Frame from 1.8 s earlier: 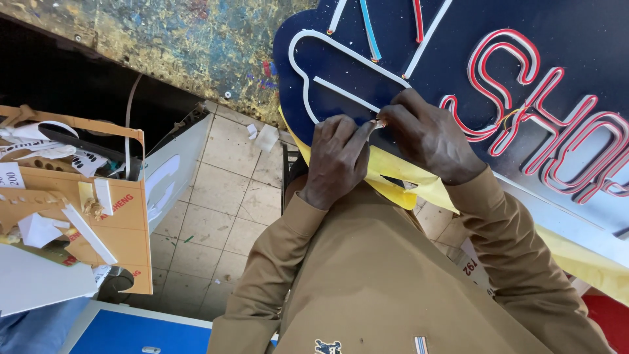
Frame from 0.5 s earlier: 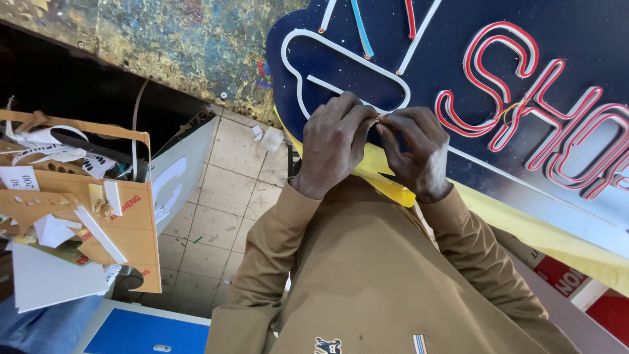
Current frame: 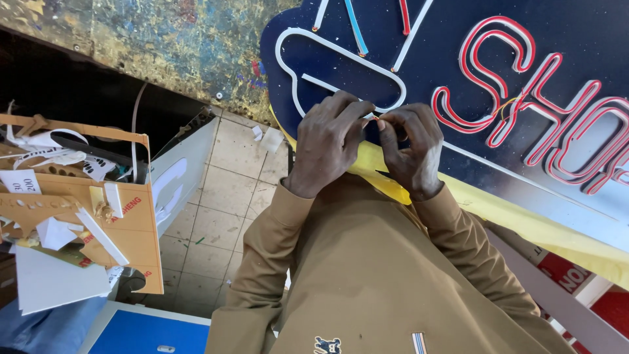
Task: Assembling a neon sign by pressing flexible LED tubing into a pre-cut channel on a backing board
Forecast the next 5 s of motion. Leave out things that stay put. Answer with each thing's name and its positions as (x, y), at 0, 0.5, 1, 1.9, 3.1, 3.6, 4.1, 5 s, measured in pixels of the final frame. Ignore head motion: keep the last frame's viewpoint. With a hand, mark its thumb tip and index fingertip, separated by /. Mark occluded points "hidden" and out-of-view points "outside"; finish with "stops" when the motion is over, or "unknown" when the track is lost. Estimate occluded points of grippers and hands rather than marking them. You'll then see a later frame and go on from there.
left hand: (368, 117)/(374, 112) (373, 117)/(369, 124) (365, 129)/(372, 124) (360, 135)/(371, 126) (360, 135)/(372, 126) (361, 136)/(372, 126) (309, 147)/(287, 129) (319, 175)/(306, 146)
right hand: (382, 117)/(382, 116) (379, 125)/(378, 121) (385, 112)/(387, 116) (375, 112)/(373, 112) (377, 116)/(373, 114) (374, 114)/(370, 112) (389, 130)/(370, 116) (382, 121)/(376, 106)

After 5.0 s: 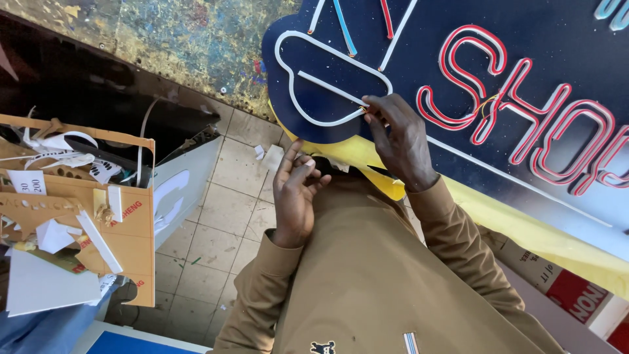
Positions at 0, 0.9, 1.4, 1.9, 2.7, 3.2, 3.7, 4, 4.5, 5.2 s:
left hand: (310, 165)/(300, 142) (299, 158)/(304, 141) (296, 155)/(301, 145) (293, 154)/(300, 145) stops
right hand: (368, 113)/(362, 99) (375, 117)/(360, 113) (376, 114)/(366, 112) (378, 115)/(368, 113) (378, 116)/(369, 113) (378, 115)/(369, 112) (378, 110)/(373, 113) (373, 110)/(375, 113) (371, 119)/(372, 113) (381, 116)/(370, 108)

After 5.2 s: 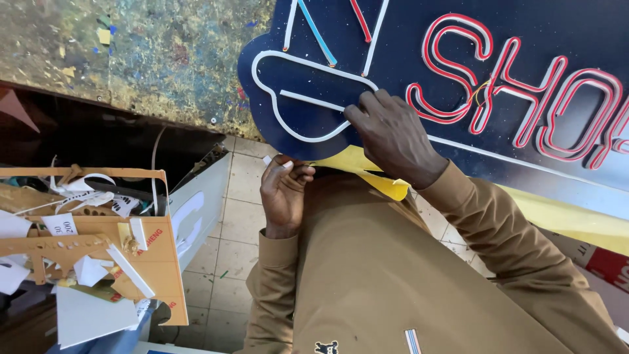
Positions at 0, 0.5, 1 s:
right hand: (366, 121)/(354, 115) (377, 98)/(354, 79) (411, 116)/(394, 109)

